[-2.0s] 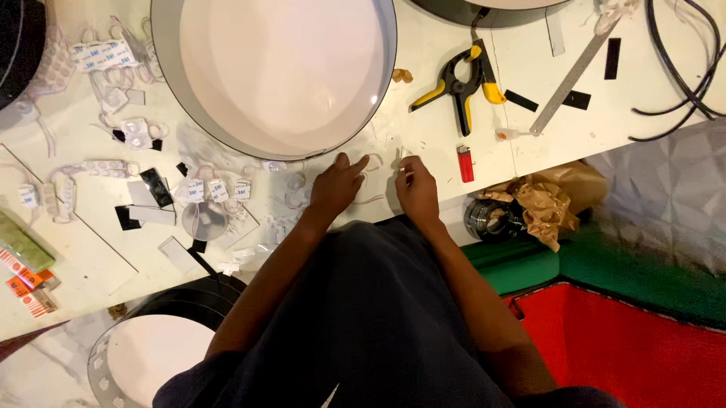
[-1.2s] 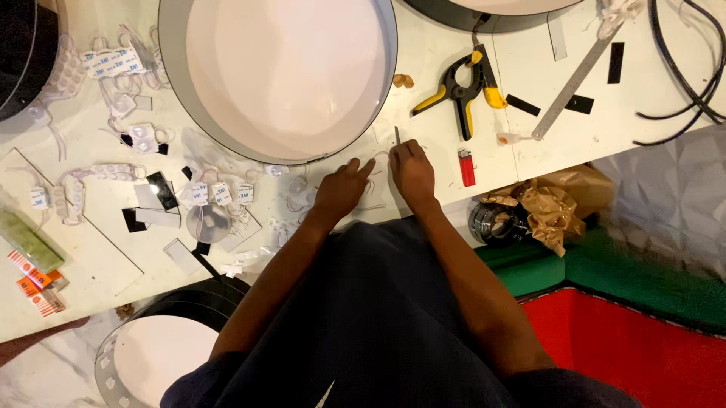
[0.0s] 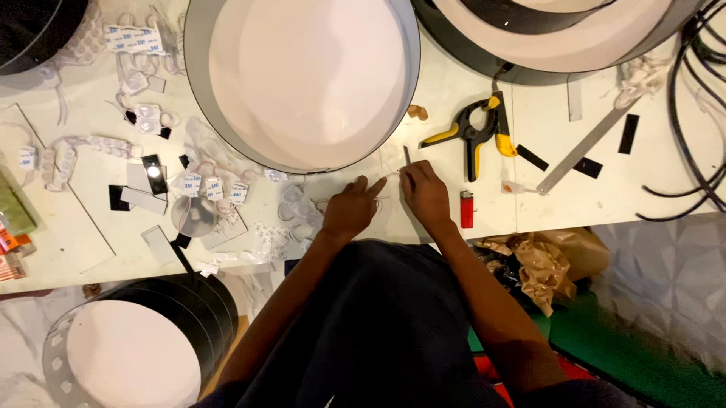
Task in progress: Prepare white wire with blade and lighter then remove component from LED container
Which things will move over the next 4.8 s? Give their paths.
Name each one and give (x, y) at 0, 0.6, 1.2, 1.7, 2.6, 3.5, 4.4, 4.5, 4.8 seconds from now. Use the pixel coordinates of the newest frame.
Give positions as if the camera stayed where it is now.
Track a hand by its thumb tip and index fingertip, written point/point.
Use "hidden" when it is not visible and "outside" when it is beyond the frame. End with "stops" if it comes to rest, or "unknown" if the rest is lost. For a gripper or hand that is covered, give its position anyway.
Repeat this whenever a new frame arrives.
thin metal cutter blade: (407, 156) (404, 180) (397, 173) (399, 165) (396, 165) (400, 175) (403, 176) (407, 168) (407, 165)
white LED module with wires: (377, 202) (384, 193) (382, 189) (386, 182) (386, 184) hidden hidden hidden hidden
left hand: (373, 202)/(383, 179) (377, 200)/(389, 174) (379, 200)/(383, 174) (386, 175)/(379, 175) (386, 187)/(387, 179) (386, 178)/(380, 178) (389, 179)/(384, 179) (390, 183)/(388, 180) (386, 189)/(388, 186)
right hand: (404, 175)/(403, 171) (406, 192)/(404, 188) (398, 183)/(399, 169) (405, 180)/(400, 168) (407, 180)/(399, 170) (410, 182)/(408, 179) (411, 181)/(410, 181) (416, 175)/(414, 175) (418, 170)/(417, 169)

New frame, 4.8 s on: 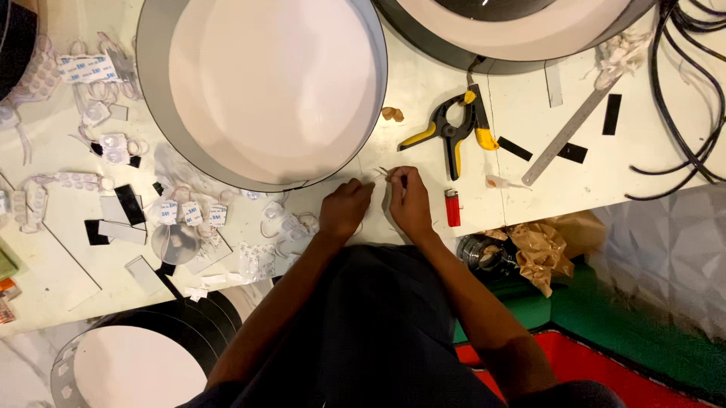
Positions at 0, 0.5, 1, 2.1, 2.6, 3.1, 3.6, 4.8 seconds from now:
thin metal cutter blade: (385, 171) (380, 181) (379, 180) (380, 178) (378, 178) (380, 185) (380, 182) (396, 184)
left hand: (367, 195)/(369, 192) (371, 187)/(369, 182) (368, 189)/(373, 187) (378, 184)/(376, 185) (375, 183)/(373, 188) (374, 183)/(373, 186) (375, 182)/(372, 190) (359, 194)/(362, 194)
right hand: (396, 175)/(395, 174) (386, 193)/(383, 185) (387, 195)/(383, 187) (386, 192)/(380, 181) (382, 192)/(376, 178) (386, 201)/(380, 187) (385, 200)/(380, 184) (400, 192)/(400, 189)

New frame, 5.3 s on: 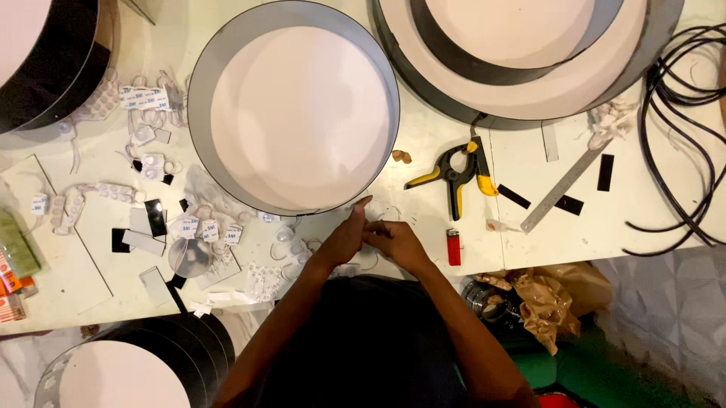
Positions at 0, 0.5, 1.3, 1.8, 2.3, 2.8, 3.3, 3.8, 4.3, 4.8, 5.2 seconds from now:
thin metal cutter blade: (397, 216) (394, 215) (388, 198) (372, 227) (374, 208) (378, 204) stops
left hand: (353, 203)/(370, 200) (369, 230)/(370, 227) (360, 230)/(367, 218) (358, 229)/(366, 216) (359, 230)/(371, 216) (359, 231)/(370, 214) (361, 230)/(375, 208) (373, 212)/(373, 214) (371, 208)/(372, 214) (372, 206)/(370, 215) (372, 214)/(370, 218)
right hand: (363, 233)/(360, 232) (378, 219)/(378, 220) (384, 200)/(385, 200) (374, 230)/(373, 234) (374, 217)/(372, 212) (382, 215)/(382, 215) (382, 215)/(380, 213) (383, 215)/(379, 209) (381, 216)/(376, 209) (385, 218)/(384, 215) (385, 224)/(382, 220)

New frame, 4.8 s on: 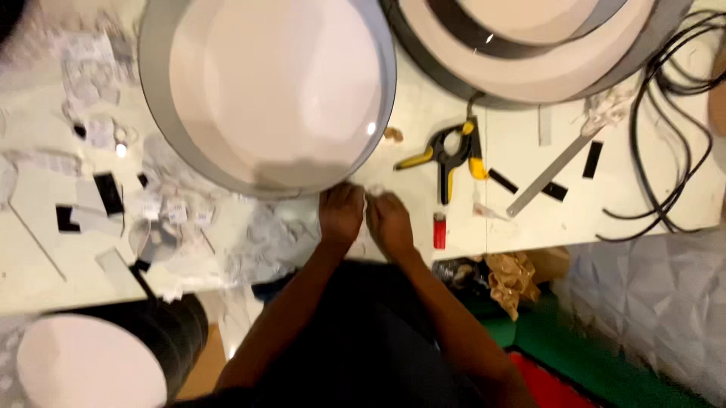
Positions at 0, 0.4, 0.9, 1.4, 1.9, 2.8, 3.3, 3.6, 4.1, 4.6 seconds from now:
red lighter: (439, 231) (439, 231) (439, 231) (430, 219) (428, 235) (414, 230) (389, 245) (393, 270) (409, 289) (393, 281)
white LED module with wires: hidden hidden hidden hidden (354, 221) (360, 244) (317, 258) (320, 281) (302, 325) (277, 303)
left hand: (358, 191)/(356, 201) (357, 199)/(355, 203) (357, 196)/(355, 203) (340, 212)/(332, 194) (357, 221)/(360, 213) (372, 234)/(377, 238) (315, 245)/(324, 252) (327, 271)/(334, 279) (315, 327)/(324, 342) (299, 308)/(293, 307)
right hand: (371, 204)/(369, 200) (371, 211)/(368, 206) (374, 201)/(371, 196) (429, 222)/(431, 216) (423, 241)/(426, 231) (386, 232)/(387, 240) (375, 248)/(370, 253) (359, 278)/(353, 269) (348, 307)/(352, 301) (328, 294)/(339, 296)

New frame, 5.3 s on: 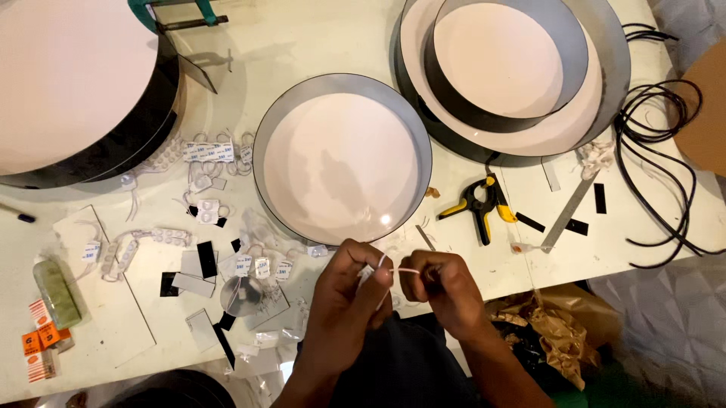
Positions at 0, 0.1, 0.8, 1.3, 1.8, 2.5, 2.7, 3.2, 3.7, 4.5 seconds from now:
red lighter: (431, 278) (431, 284) (431, 289) (463, 273) (451, 318) (459, 300) (465, 296) (499, 219) (454, 241) (426, 291)
white LED module with wires: (368, 275) (373, 284) (390, 287) (374, 291) (371, 296) (390, 295) (393, 293) (338, 290) (349, 282) (390, 310)
left hand: (388, 267)/(382, 273) (394, 277)/(389, 281) (408, 282)/(404, 287) (399, 280)/(393, 286) (398, 284)/(389, 293) (417, 285)/(410, 294) (422, 282)/(414, 292) (362, 277)/(351, 287) (370, 272)/(365, 285) (417, 305)/(403, 314)
right hand: (450, 265)/(419, 298) (432, 279)/(415, 298) (428, 257)/(411, 298) (457, 293)/(423, 261) (413, 282)/(415, 276) (427, 273)/(432, 275) (429, 267)/(437, 271) (482, 213)/(487, 220) (438, 245)/(455, 256) (435, 263)/(424, 299)

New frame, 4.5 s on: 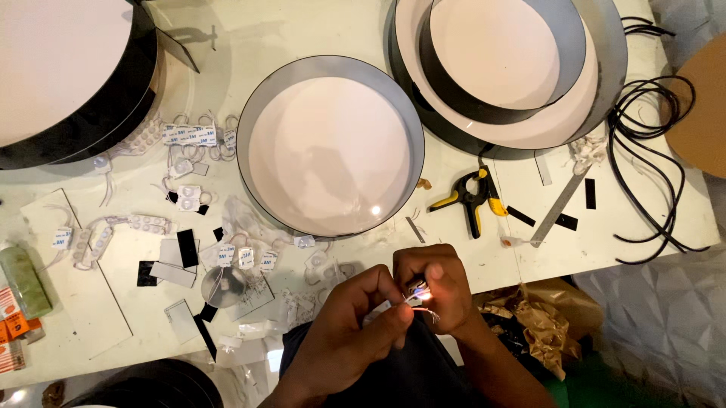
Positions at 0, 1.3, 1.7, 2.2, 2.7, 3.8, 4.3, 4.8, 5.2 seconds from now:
red lighter: (420, 290) (453, 301) (447, 299) (546, 178) (453, 237) (418, 299) (456, 275) (464, 311) (434, 310)
white LED module with wires: (381, 309) (376, 306) (379, 305) (355, 334) (343, 301) (406, 343) (398, 335) (377, 327) (374, 315)
left hand: (410, 306)/(395, 314) (405, 294)/(391, 308) (408, 290)/(391, 308) (387, 319)/(373, 340) (359, 290)/(361, 302) (408, 317)/(405, 328) (403, 307)/(393, 328) (406, 310)/(393, 327) (398, 298)/(387, 311)
right hand: (431, 262)/(417, 299) (412, 284)/(407, 283) (411, 279)/(415, 276) (527, 181)/(524, 174) (450, 241)/(458, 252) (432, 274)/(416, 304) (467, 294)/(400, 258) (412, 301)/(411, 298) (400, 288)/(404, 293)

